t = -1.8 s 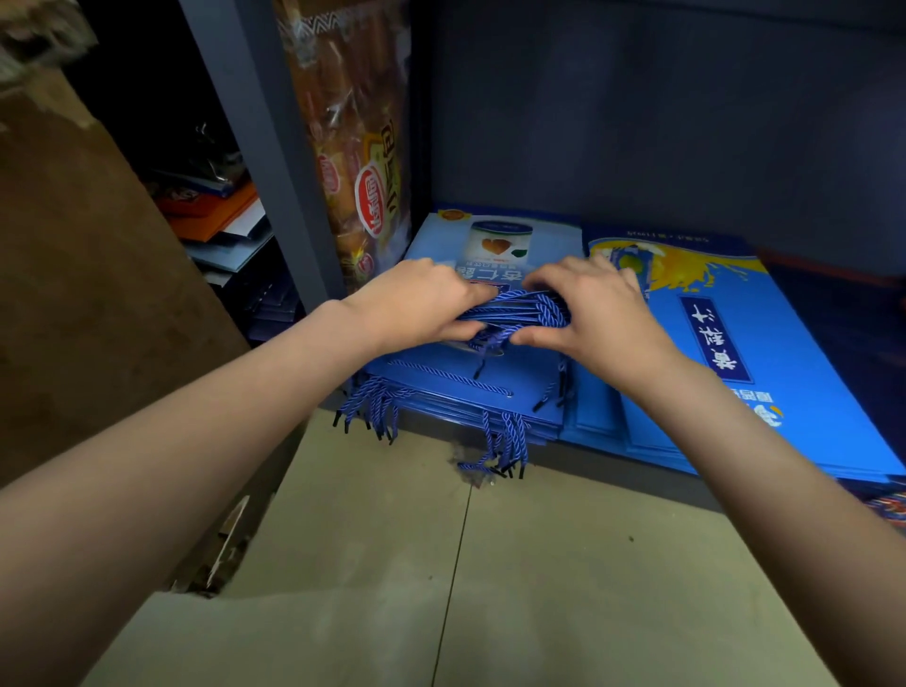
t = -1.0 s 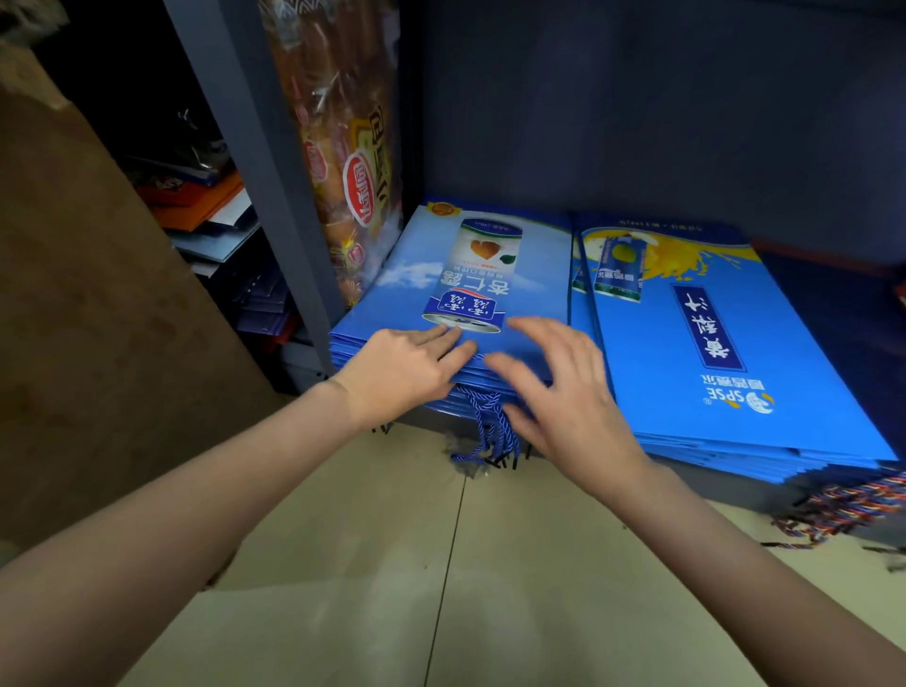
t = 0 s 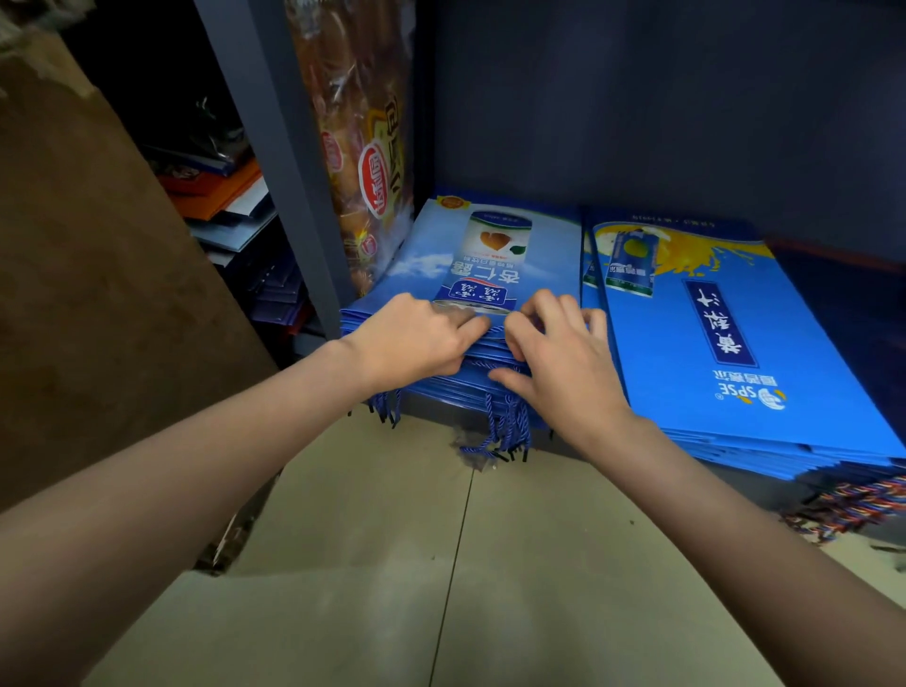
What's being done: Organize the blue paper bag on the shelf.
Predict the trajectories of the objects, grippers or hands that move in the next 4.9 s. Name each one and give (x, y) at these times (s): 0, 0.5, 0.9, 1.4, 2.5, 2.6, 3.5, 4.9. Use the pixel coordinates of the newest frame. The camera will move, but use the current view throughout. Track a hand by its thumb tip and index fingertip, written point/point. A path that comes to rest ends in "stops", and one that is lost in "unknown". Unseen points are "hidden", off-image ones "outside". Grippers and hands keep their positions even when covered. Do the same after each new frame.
stack of bright blue pear-juice paper bags: (722, 329) (722, 329) (722, 329) (722, 329) (722, 329) (722, 329) (711, 324) (697, 317)
left hand: (458, 344)/(461, 327) (453, 370)/(466, 343) (385, 399)/(399, 321) (477, 452)/(476, 357) (409, 402)/(349, 333) (406, 391)/(375, 303) (640, 430)/(612, 330) (585, 411)/(603, 322)
right hand: (497, 379)/(521, 348) (504, 412)/(517, 372) (534, 399)/(544, 354) (502, 457)/(504, 441) (519, 385)/(524, 343) (528, 379)/(535, 340) (800, 458)/(813, 376) (830, 454)/(824, 430)

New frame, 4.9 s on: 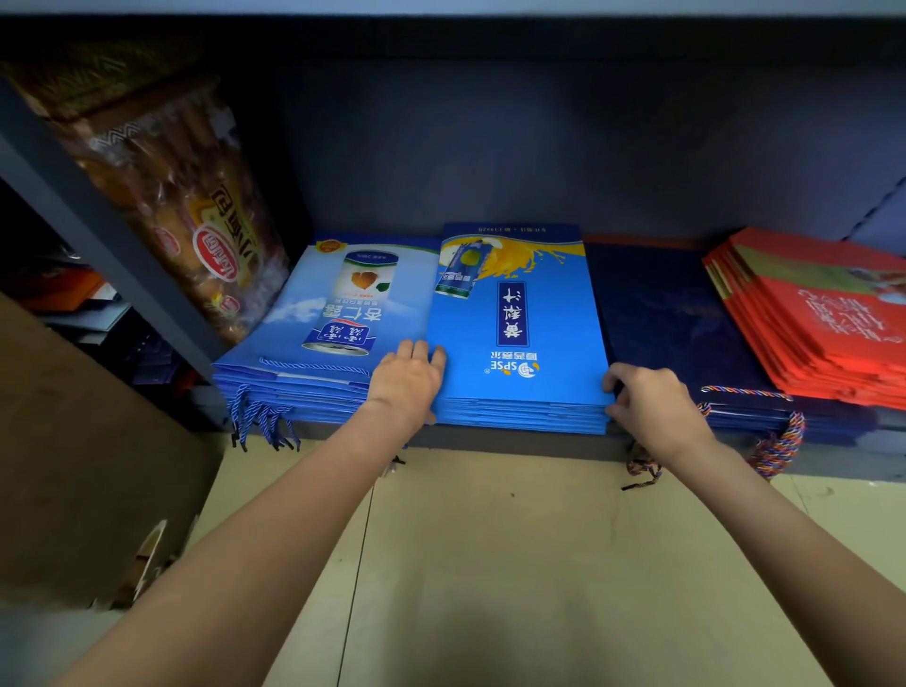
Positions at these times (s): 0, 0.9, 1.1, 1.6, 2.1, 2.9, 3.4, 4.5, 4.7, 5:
left hand: (434, 409)/(438, 333) (430, 410)/(451, 327) (429, 412)/(450, 328) (424, 408)/(396, 310) (256, 391)/(254, 357) (251, 390)/(242, 376) (218, 437)/(185, 397) (302, 417)/(288, 352) (428, 385)/(431, 319) (599, 401)/(618, 352)
right hand: (612, 408)/(607, 390) (575, 436)/(550, 339) (573, 432)/(555, 339) (505, 412)/(498, 309) (375, 398)/(378, 367) (381, 410)/(384, 386) (316, 385)/(317, 339) (394, 391)/(382, 354) (573, 391)/(560, 353) (741, 425)/(731, 390)

